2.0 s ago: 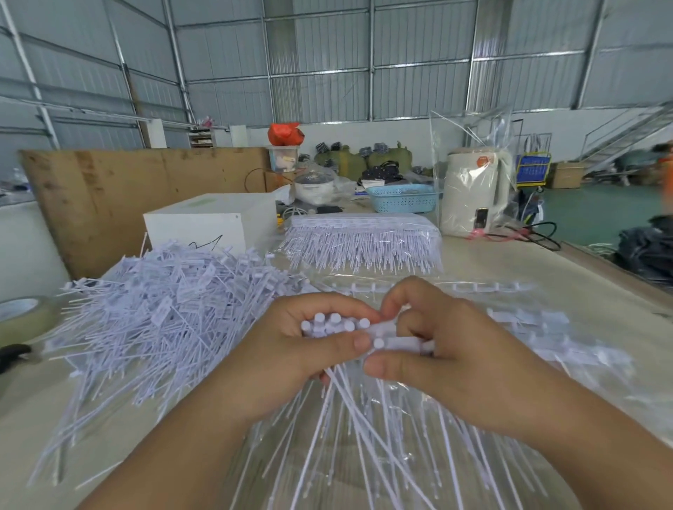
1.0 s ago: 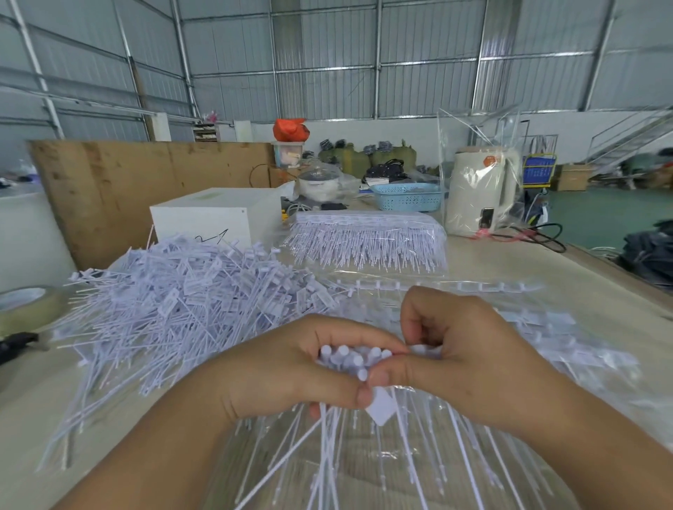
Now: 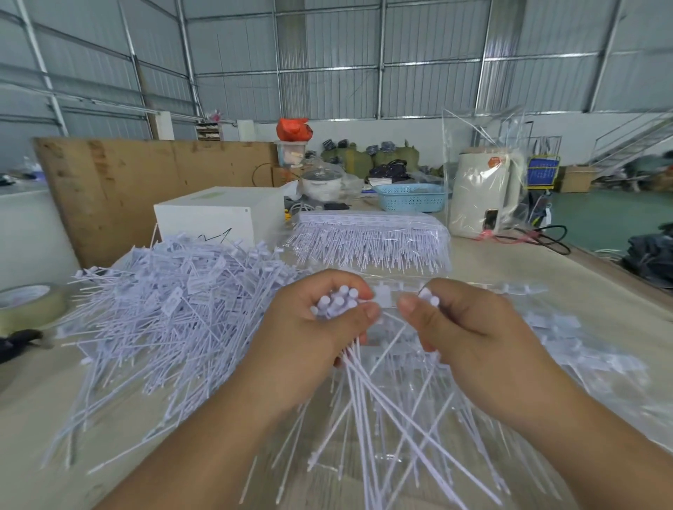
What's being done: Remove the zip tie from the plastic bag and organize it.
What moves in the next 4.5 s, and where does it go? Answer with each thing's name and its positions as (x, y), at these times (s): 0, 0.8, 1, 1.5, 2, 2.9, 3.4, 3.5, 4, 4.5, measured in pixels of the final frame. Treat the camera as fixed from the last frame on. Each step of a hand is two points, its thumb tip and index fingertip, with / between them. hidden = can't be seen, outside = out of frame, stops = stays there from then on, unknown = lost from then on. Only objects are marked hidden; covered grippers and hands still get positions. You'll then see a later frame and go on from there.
bunch of white zip ties: (347, 321) (366, 354) (365, 353) (348, 317) (346, 307) (332, 316) (310, 310) (290, 299) (264, 295) (338, 322)
left hand: (381, 308)/(377, 300) (404, 372)/(407, 352) (407, 370)/(402, 344) (366, 306)/(366, 297) (359, 281)/(354, 271) (355, 305)/(349, 302) (327, 284)/(323, 285) (302, 273)/(296, 273) (270, 270)/(267, 273) (374, 324)/(368, 312)
right hand: (407, 296)/(434, 332) (372, 400)/(371, 288) (366, 398)/(369, 282) (405, 300)/(432, 340) (403, 279)/(393, 305) (390, 301)/(406, 312) (420, 292)/(414, 288) (422, 302)/(413, 307) (438, 305)/(438, 317) (402, 342)/(402, 315)

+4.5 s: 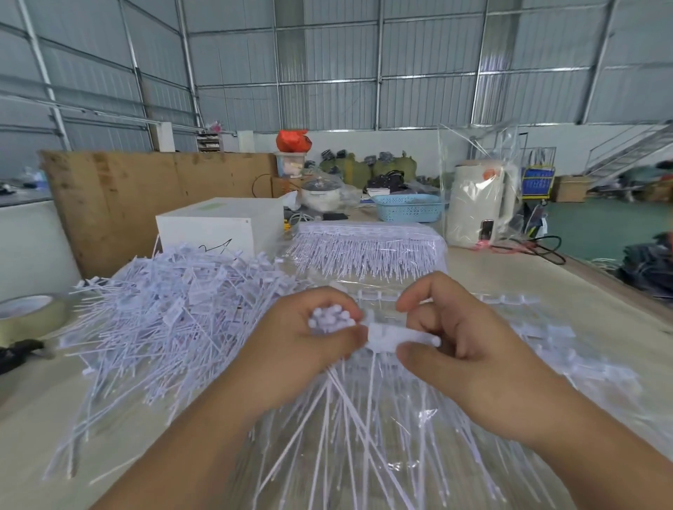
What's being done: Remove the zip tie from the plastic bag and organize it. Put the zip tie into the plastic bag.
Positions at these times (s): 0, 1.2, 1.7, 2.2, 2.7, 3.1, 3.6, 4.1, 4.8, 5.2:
bunch of white zip ties: (336, 331) (331, 324) (343, 333) (351, 335) (362, 343) (360, 348) (371, 338) (404, 314) (268, 301) hidden
clear plastic bag of zip ties: (478, 387) (478, 387) (478, 387) (478, 387) (478, 387) (478, 387) (478, 387) (478, 387) (478, 387) (462, 372)
left hand: (371, 334)/(366, 321) (349, 308)/(343, 296) (373, 340)/(366, 328) (376, 361)/(376, 325) (385, 351)/(389, 325) (393, 346)/(386, 315) (404, 331)/(365, 266) (421, 398)/(429, 338) (254, 308)/(239, 299) (275, 296)/(251, 276)
right hand: (398, 351)/(397, 325) (384, 297)/(419, 335) (381, 336)/(428, 362) (368, 342)/(407, 350) (368, 340)/(362, 342) (366, 367)/(351, 348) (368, 366)/(362, 333) (409, 298)/(403, 290) (332, 431)/(343, 434) (375, 381)/(376, 350)

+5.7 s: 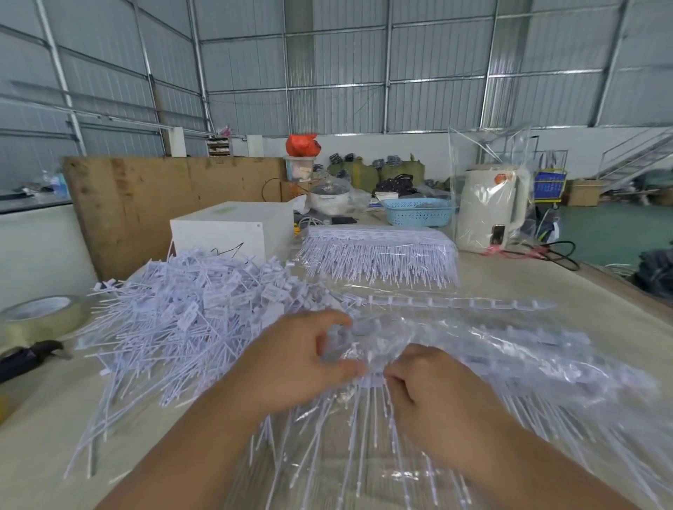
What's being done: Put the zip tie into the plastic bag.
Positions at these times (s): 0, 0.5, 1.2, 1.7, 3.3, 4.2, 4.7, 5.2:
strip of white zip ties: hidden (373, 375) (363, 412) (369, 426) (404, 446) (392, 423) (436, 251) (400, 323)
left hand: (371, 368)/(358, 316) (321, 326)/(336, 333) (346, 357)/(351, 354) (370, 380)/(365, 383) (420, 416)/(420, 394) unknown
right hand: (391, 372)/(392, 392) (409, 385)/(386, 350) (382, 390)/(365, 394) (381, 400)/(374, 419) (420, 411)/(406, 431) (397, 426)/(401, 416) (463, 273)/(460, 290) (416, 328)/(424, 341)

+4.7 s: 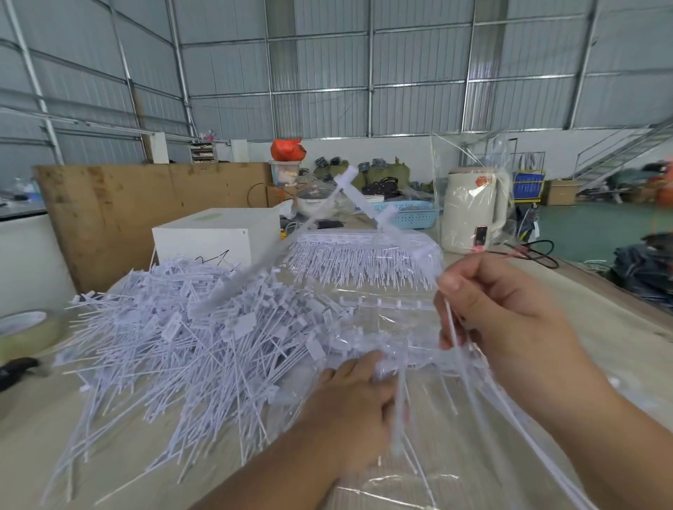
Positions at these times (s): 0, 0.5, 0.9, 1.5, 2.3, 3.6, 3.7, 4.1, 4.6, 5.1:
strip of white zip ties: (421, 258) (387, 329) (377, 331) (380, 310) (387, 346) (386, 307) (376, 308) (412, 326) (394, 333) (397, 369)
left hand: (398, 397)/(396, 385) (345, 291)/(366, 323) (366, 315)/(363, 312) (311, 300)/(314, 271) (361, 350)/(373, 318) (378, 311)/(360, 298) (392, 314)/(385, 312) (319, 291)/(355, 312) (387, 376)/(396, 358) (385, 373)/(384, 366)
right hand: (447, 279)/(444, 296) (402, 335)/(412, 346) (398, 330)/(414, 365) (395, 333)/(426, 358) (397, 369)/(435, 386) (424, 305)/(416, 258) (383, 343)/(378, 281) (473, 304)/(472, 335) (397, 344)/(410, 357) (405, 379)/(437, 396)

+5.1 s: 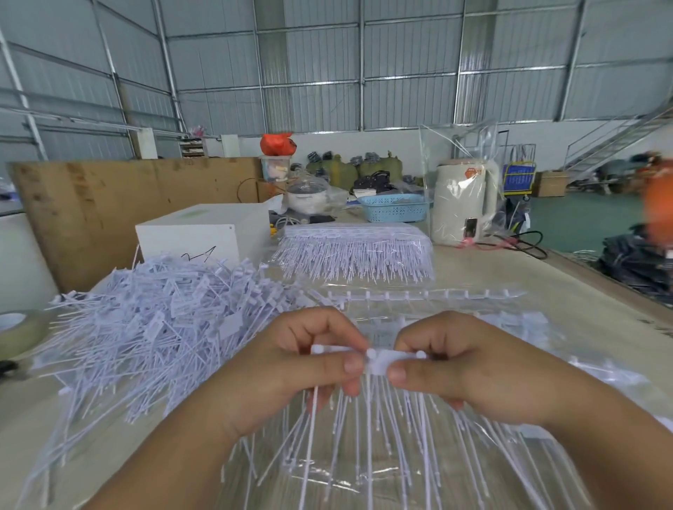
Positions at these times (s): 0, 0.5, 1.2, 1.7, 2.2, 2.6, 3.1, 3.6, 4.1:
strip of white zip ties: (376, 363) (364, 332) (347, 336) (358, 324) (359, 378) (355, 358) (348, 381) (344, 357) (341, 375)
left hand: (364, 368)/(363, 360) (334, 306)/(287, 341) (320, 297)/(318, 330) (223, 281)/(219, 290) (376, 342)/(391, 331) (364, 321)/(341, 351) (366, 360)/(388, 368) (365, 358)/(327, 365) (369, 400)/(383, 348)
right hand: (384, 373)/(418, 389) (383, 305)/(409, 343) (338, 331)/(368, 357) (349, 318)/(374, 352) (355, 364)/(365, 385) (385, 373)/(369, 365) (351, 386)/(352, 373) (357, 340)/(397, 370) (347, 367)/(336, 316)

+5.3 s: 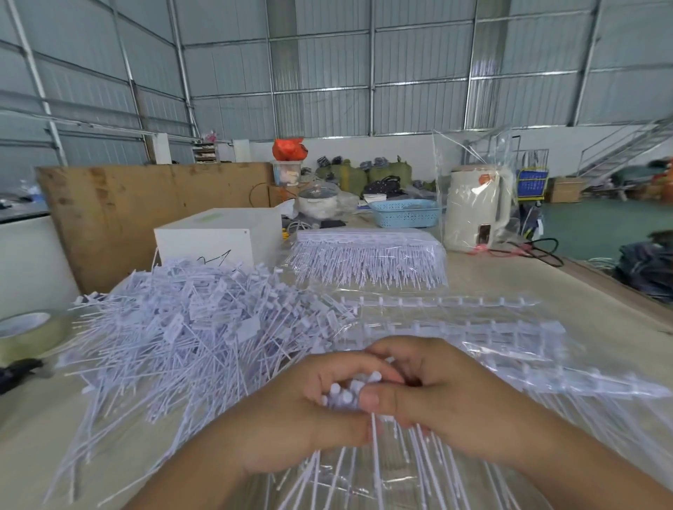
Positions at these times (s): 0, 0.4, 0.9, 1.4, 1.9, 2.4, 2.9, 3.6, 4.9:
strip of white zip ties: (352, 397) (355, 377) (354, 364) (358, 393) (356, 390) (336, 346) (342, 411) (345, 347) (350, 398)
left hand: (377, 425)/(407, 393) (358, 391)/(368, 371) (365, 345)/(369, 357) (378, 377)/(400, 358) (384, 394)/(387, 391) (343, 333)/(348, 337) (367, 402)/(392, 390) (346, 321)/(354, 327) (357, 413)/(375, 393)
right hand: (359, 399)/(352, 378) (377, 372)/(430, 389) (364, 354)/(414, 385) (372, 372)/(364, 333) (368, 387)/(409, 402) (388, 312)/(404, 340) (350, 418)/(329, 327) (367, 327)/(403, 364) (364, 400)/(410, 412)

